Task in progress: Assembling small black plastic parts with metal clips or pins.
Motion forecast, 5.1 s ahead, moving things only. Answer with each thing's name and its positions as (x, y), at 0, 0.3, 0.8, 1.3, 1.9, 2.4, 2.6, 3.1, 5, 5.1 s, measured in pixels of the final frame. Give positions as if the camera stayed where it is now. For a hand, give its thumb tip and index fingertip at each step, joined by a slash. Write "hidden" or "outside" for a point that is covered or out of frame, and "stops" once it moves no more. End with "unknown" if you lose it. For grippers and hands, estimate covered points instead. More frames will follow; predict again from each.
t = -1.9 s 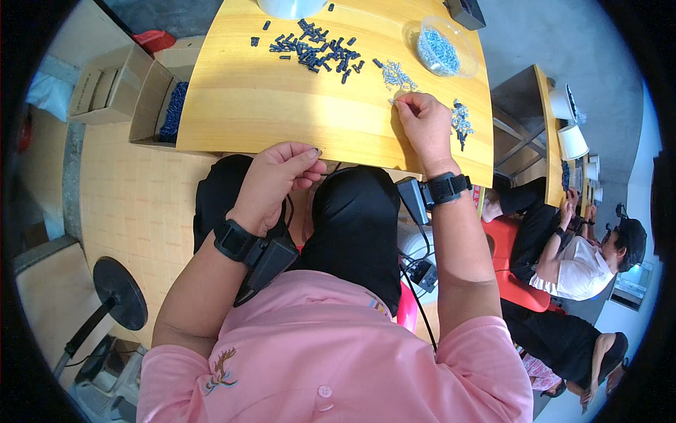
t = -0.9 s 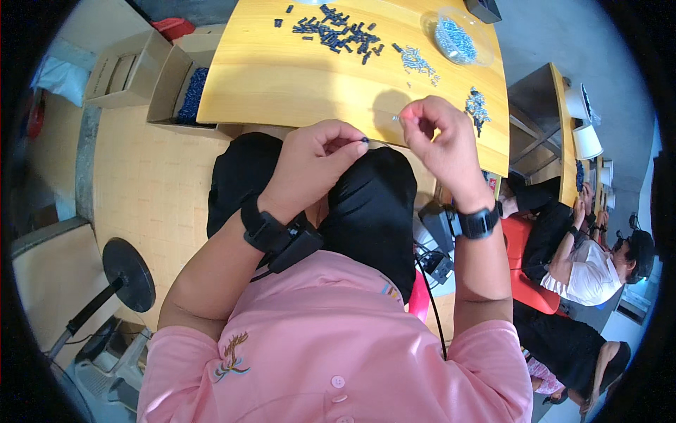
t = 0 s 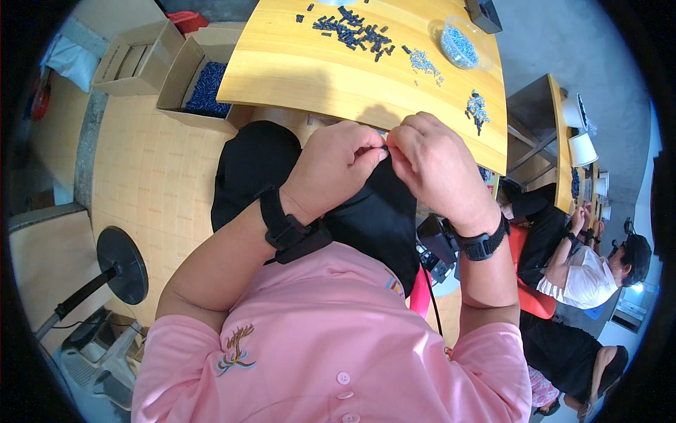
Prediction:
small black plastic part: (384, 147) (377, 133) (375, 139) (362, 126) (348, 112) (350, 111) (350, 110) (364, 104) (375, 127) (377, 127)
small black plastic part: hidden hidden hidden hidden hidden (385, 56) (397, 71) (395, 100) (380, 123) (379, 121)
left hand: (381, 152)/(380, 144) (376, 142)/(377, 139) (370, 137)/(375, 138) (365, 129)/(368, 131) (343, 112)/(348, 116) (345, 111)/(350, 116) (347, 110)/(352, 115) (363, 108)/(362, 106) (372, 133)/(375, 132) (373, 130)/(379, 130)
right hand: (398, 153)/(402, 149) (393, 148)/(391, 135) (382, 153)/(384, 136) (372, 142)/(375, 126) (386, 60)/(389, 61) (387, 61)/(390, 61) (404, 69)/(404, 68) (398, 105)/(398, 101) (383, 147)/(388, 122) (380, 149)/(387, 121)

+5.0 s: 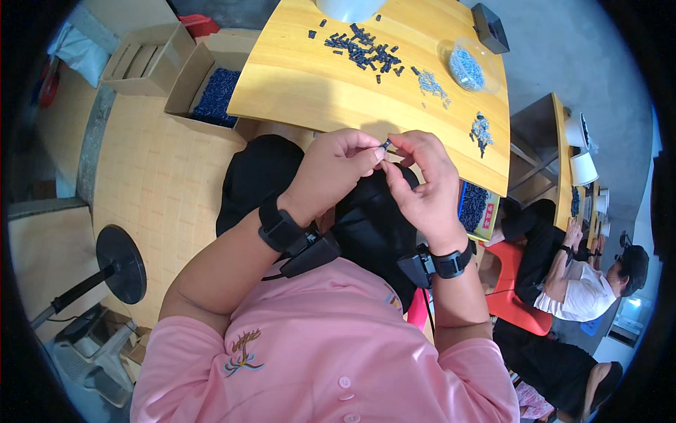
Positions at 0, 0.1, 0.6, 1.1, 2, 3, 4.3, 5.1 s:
small black plastic part: (382, 147) (384, 147) (384, 152) hidden hidden (366, 161) hidden hidden
small black plastic part: (388, 143) (386, 141) (387, 147) hidden hidden (368, 161) hidden hidden
left hand: (380, 153)/(382, 151) (380, 150)/(386, 150) (382, 153)/(389, 156) (374, 162)/(377, 167) (353, 189)/(357, 198) (361, 163)/(368, 171) (203, 89)/(208, 87) (296, 110)/(302, 104)
right hand: (390, 167)/(396, 143) (386, 169)/(395, 142) (383, 166)/(394, 147) (378, 170)/(390, 162) (355, 208)/(365, 196) (368, 175)/(371, 158) (376, 181)/(377, 166) (399, 75)/(400, 73)

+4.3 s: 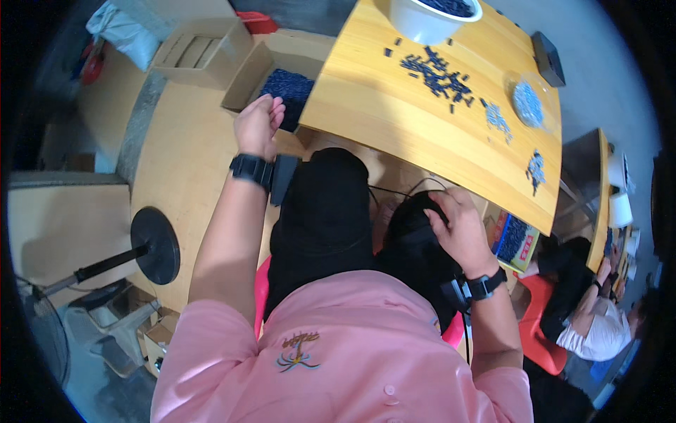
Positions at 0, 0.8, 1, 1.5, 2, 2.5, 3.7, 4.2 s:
small black plastic part: hidden hidden hidden hidden (460, 80) (456, 98) (422, 206) (422, 205)
left hand: (267, 95)/(272, 93) (368, 134)/(374, 128) (367, 134)/(372, 129) (364, 129)/(370, 124) (363, 130)/(369, 125) (377, 136)/(382, 132) (414, 206)/(419, 202) (415, 204)/(421, 207)
right hand: (435, 212)/(437, 198) (466, 108)/(466, 105) (473, 107)/(474, 105) (473, 91)/(476, 89) (468, 84)/(461, 74) (466, 103)/(467, 100) (431, 217)/(432, 207) (426, 224)/(429, 206)

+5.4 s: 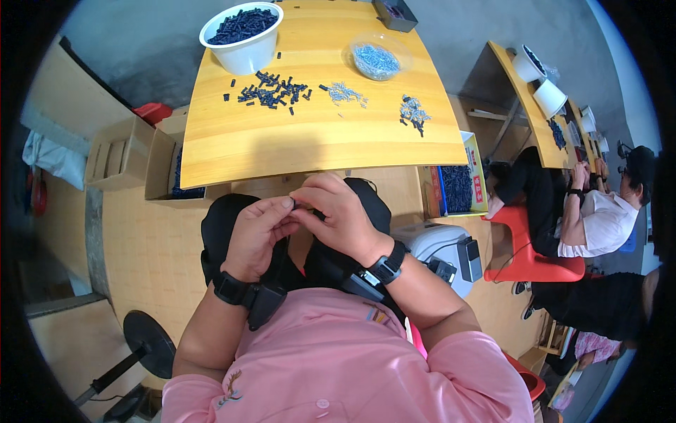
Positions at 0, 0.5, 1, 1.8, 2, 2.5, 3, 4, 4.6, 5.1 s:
small black plastic part: (295, 204) hidden hidden (271, 155) (268, 154) (269, 155) (276, 159) (299, 172) (304, 177) (310, 181)
left hand: (280, 197)/(294, 202) (288, 198)/(298, 203) (283, 192)/(293, 193) (270, 160)/(270, 156) (267, 158)/(267, 155) (268, 160)/(268, 157) (278, 162)/(279, 160) (296, 181)/(298, 172) (302, 186)/(305, 176) (307, 188)/(310, 183)
right hand: (299, 213)/(299, 197) (303, 211)/(305, 199) (297, 205)/(297, 190) (345, 94)/(348, 94) (357, 115)/(359, 114) (348, 118)/(350, 120) (323, 145)/(326, 142) (314, 170)/(316, 166) (314, 176)/(317, 171) (317, 177)/(316, 173)

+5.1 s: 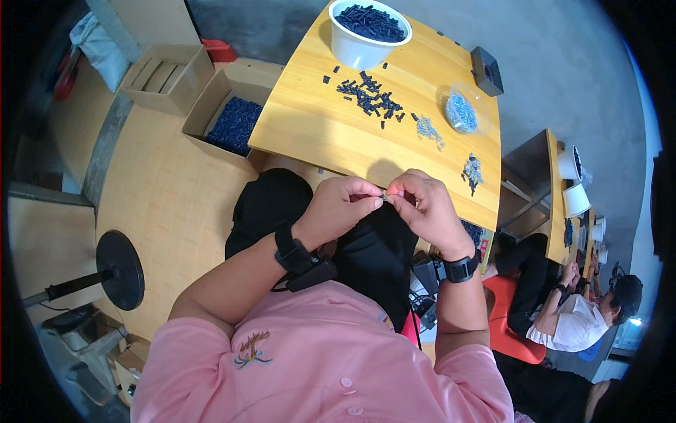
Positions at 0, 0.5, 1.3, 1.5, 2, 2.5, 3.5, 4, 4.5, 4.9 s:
small black plastic part: (380, 197) (379, 194) (378, 195) (377, 197) (379, 192) (376, 191) (363, 174) (357, 166) (355, 163) (371, 172)
tiny metal clip: (386, 198) (383, 195) (382, 195) (380, 196) (380, 193) (377, 192) (364, 175) (358, 167) (356, 164) (373, 173)
small black plastic part: (382, 125) (382, 125) (382, 125) (382, 125) (382, 125) (382, 125) (382, 125) (382, 125) (384, 142) (385, 158)
left hand: (377, 202)/(378, 198) (378, 201)/(376, 197) (373, 201)/(374, 199) (376, 203)/(373, 198) (374, 192)/(378, 194) (372, 192)/(377, 196) (368, 190)/(374, 192) (352, 166)/(357, 168) (351, 163)/(356, 166) (369, 176)/(373, 175)
right hand: (394, 198)/(395, 195) (392, 198)/(392, 194) (387, 197)/(388, 196) (385, 198)/(385, 197) (378, 203)/(381, 189) (374, 203)/(380, 187) (372, 198)/(378, 185) (390, 129)/(393, 130) (388, 131)/(391, 133) (403, 160)/(401, 156)

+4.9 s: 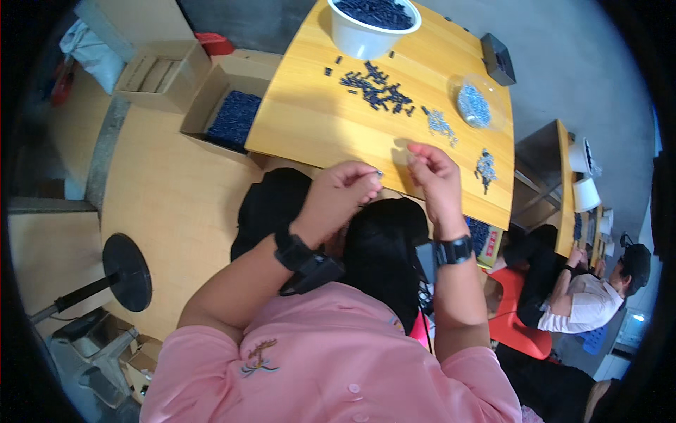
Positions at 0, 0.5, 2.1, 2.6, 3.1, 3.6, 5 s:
small black plastic part: (378, 173) (388, 192) (394, 206) (392, 198) (394, 204) (394, 198) (387, 197)
tiny metal clip: (380, 174) (390, 192) hidden hidden hidden hidden hidden
small black plastic part: (394, 161) (397, 193) (398, 211) (397, 208) (396, 206) (396, 198) (388, 199)
left hand: (376, 178)/(380, 177) (383, 199)/(386, 191) (388, 210)/(389, 203) (389, 202)/(391, 198) (390, 200)/(397, 204) (391, 201)/(398, 199) (383, 198)/(388, 204)
right hand: (412, 158)/(409, 154) (401, 187)/(402, 181) (407, 202)/(408, 197) (403, 193)/(403, 190) (402, 195)/(404, 192) (390, 212)/(400, 187) (385, 215)/(394, 195)

